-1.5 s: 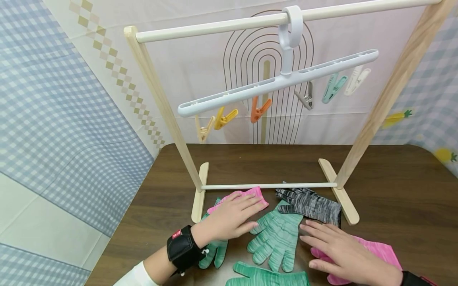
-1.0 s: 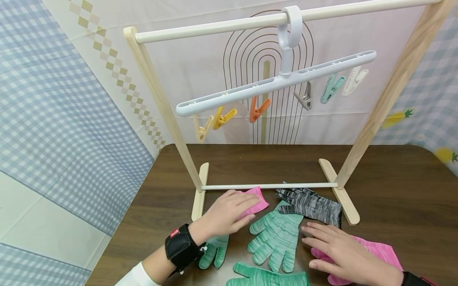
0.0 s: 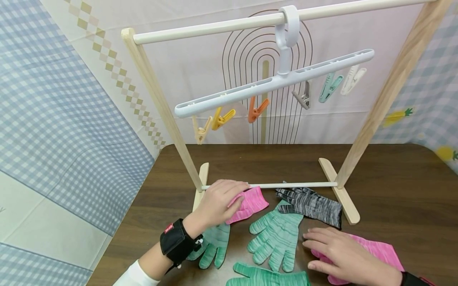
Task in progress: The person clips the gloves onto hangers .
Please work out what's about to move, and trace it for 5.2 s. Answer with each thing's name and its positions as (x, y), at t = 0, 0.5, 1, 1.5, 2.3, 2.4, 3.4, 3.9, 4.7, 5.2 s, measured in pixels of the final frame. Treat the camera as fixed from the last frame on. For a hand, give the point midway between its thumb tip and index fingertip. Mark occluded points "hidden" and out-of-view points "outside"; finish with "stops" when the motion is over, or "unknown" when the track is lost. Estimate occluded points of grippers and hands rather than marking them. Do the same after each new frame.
left hand: (248, 191) (241, 180) (229, 165) (219, 154) (200, 141) (199, 138) (203, 128) (205, 127) (210, 133) (215, 135)
right hand: (306, 255) (305, 257) (306, 257) (306, 257) (306, 258) (306, 258) (305, 261) (304, 264) (298, 266) (293, 265)

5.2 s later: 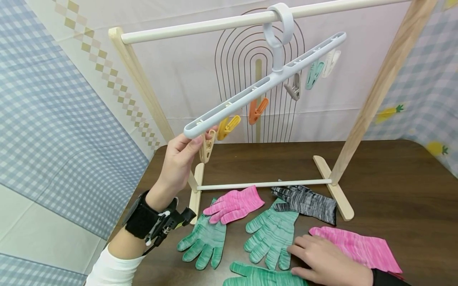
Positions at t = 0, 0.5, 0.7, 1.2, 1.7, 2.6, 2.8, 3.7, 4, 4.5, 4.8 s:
green knit glove: (266, 277) (266, 277) (266, 277) (266, 277) (266, 277) (269, 277) (270, 276) (270, 266) (272, 262) (270, 250) (268, 243)
left hand: (208, 135) (210, 137) (211, 138) (213, 140) (213, 141) stops
right hand: (290, 262) (291, 269) (293, 271) (294, 273) (297, 276) (297, 273) (289, 271) (291, 253) (294, 247) (290, 240) (287, 236)

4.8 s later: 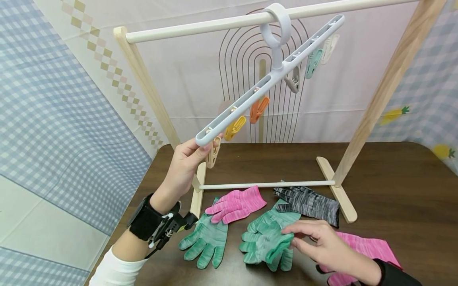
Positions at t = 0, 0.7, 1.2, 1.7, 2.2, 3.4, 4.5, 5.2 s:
green knit glove: (269, 243) (271, 236) (277, 230) (282, 224) (279, 216) (271, 207) (261, 201) (254, 199)
left hand: (217, 142) (216, 142) (217, 142) (217, 144) (219, 144) (225, 146) (231, 149) (237, 149)
right hand: (289, 237) (291, 226) (297, 218) (298, 209) (295, 202) (280, 190) (271, 190) (263, 187)

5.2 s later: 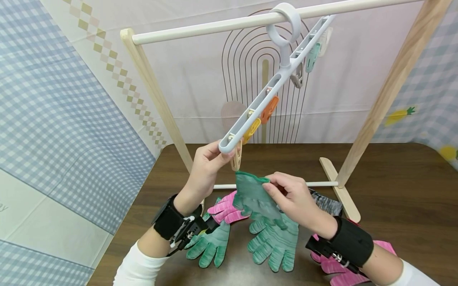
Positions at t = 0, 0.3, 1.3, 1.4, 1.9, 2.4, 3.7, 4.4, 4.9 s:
green knit glove: (256, 198) (253, 197) (248, 197) (248, 197) (249, 197) (248, 195) (244, 193) (239, 190) (233, 186)
left hand: (238, 148) (237, 150) (241, 151) (241, 152) (241, 152) (241, 152) (240, 149) (235, 145) (228, 138)
right hand: (265, 187) (262, 186) (256, 187) (256, 186) (257, 182) (256, 178) (256, 180) (260, 183) (263, 184)

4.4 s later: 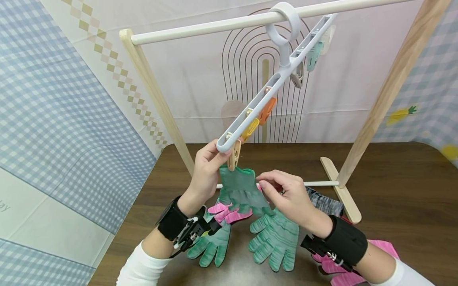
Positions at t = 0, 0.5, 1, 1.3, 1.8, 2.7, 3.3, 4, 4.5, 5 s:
green knit glove: (240, 190) (233, 187) (228, 183) (225, 183) (221, 180) (222, 175) stops
left hand: (235, 145) (228, 138) (220, 135) (217, 135) (212, 137) (203, 142) (198, 149) (207, 164) (225, 174) (229, 170)
right hand: (261, 183) (264, 184) (266, 187) (266, 188) (269, 188) (274, 190) (281, 193) (285, 196) (284, 198) (283, 200)

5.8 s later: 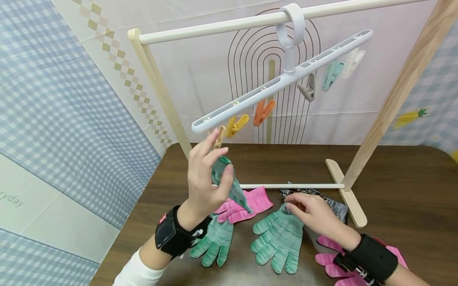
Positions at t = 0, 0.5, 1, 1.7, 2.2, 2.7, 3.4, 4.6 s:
left hand: (228, 156) (236, 150) (237, 140) (238, 131) (234, 122) (233, 119) (234, 119) (239, 115)

